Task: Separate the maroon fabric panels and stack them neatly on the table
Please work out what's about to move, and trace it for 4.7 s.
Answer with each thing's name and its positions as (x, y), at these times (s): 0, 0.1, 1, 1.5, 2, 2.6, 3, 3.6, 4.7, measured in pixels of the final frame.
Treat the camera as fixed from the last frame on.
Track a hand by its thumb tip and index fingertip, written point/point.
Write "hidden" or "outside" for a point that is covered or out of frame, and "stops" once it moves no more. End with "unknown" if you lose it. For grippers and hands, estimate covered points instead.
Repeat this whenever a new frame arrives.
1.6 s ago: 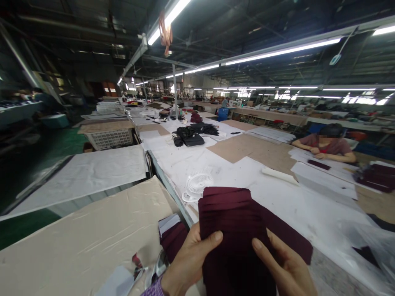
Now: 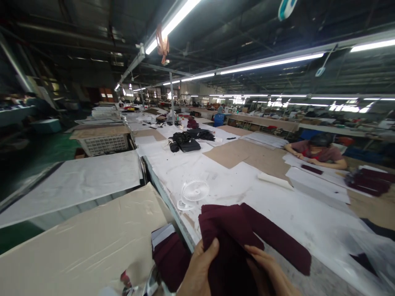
stack of maroon fabric panels: (228, 248) (234, 249) (340, 290) (310, 255) (309, 255) (307, 254) (305, 254) (305, 249) (307, 247)
stack of maroon fabric panels: hidden hidden (222, 253) (227, 250) stops
left hand: (219, 235)/(224, 229) (209, 228)/(228, 231) (233, 246)/(234, 246) (231, 243)/(232, 245) stops

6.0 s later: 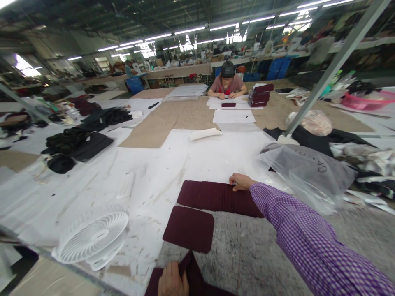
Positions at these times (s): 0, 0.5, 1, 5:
stack of maroon fabric panels: (243, 200) (244, 200) (245, 200) (250, 209)
right hand: (232, 187)/(231, 183) (231, 190)/(230, 187) (245, 189)/(245, 186) (235, 206)/(237, 194)

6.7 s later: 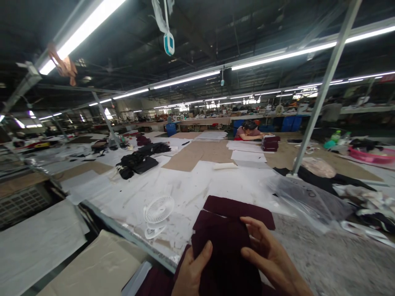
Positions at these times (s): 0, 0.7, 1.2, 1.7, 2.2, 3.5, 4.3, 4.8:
stack of maroon fabric panels: (223, 253) (221, 248) (228, 255) (231, 238) (229, 256) (221, 262) stops
left hand: (207, 243)/(210, 235) (213, 241)/(213, 240) (215, 239)/(216, 229) unknown
right hand: (243, 246)/(241, 222) (237, 233)/(235, 241) (237, 238)/(246, 251) (244, 239)/(251, 218) (243, 247)/(242, 239) (225, 243)/(228, 235) (229, 244)/(230, 247) (227, 243)/(229, 242)

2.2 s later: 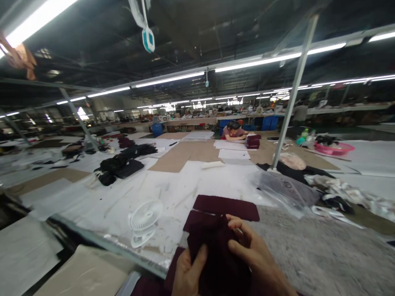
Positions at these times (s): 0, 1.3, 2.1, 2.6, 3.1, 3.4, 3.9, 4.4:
stack of maroon fabric panels: (217, 253) (209, 260) (211, 261) (209, 263) (210, 260) (210, 258) (207, 261) (209, 262)
right hand: (229, 242)/(229, 235) (213, 240)/(216, 232) (217, 241)/(218, 244) (215, 240)/(218, 239) (213, 239)/(217, 238) (212, 236)/(216, 243) (226, 232)/(223, 224) (224, 237)/(223, 243)

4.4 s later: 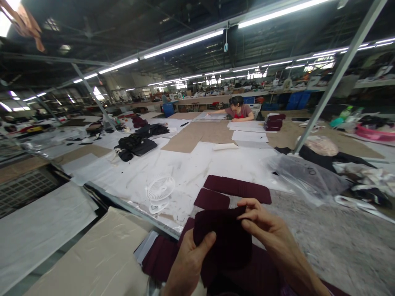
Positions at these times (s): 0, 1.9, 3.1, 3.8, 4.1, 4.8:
stack of maroon fabric panels: (223, 240) (219, 230) (216, 236) (219, 244) (218, 247) (215, 244)
right hand: (241, 219)/(239, 225) (233, 212)/(240, 227) (231, 215)/(237, 231) (226, 223)/(222, 228) (223, 230)/(234, 239) (227, 242)/(218, 235)

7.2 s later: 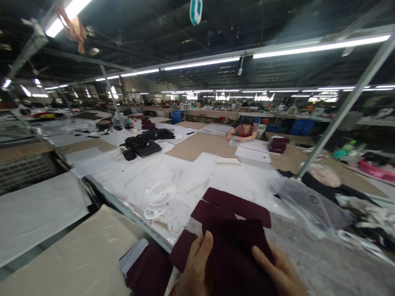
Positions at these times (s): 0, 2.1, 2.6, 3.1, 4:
stack of maroon fabric panels: (238, 257) (234, 259) (231, 253) (246, 248) (269, 213)
right hand: (251, 243)/(240, 236) (240, 237)/(237, 220) (238, 236)/(235, 225) (265, 241)/(258, 238) (264, 204)/(265, 208)

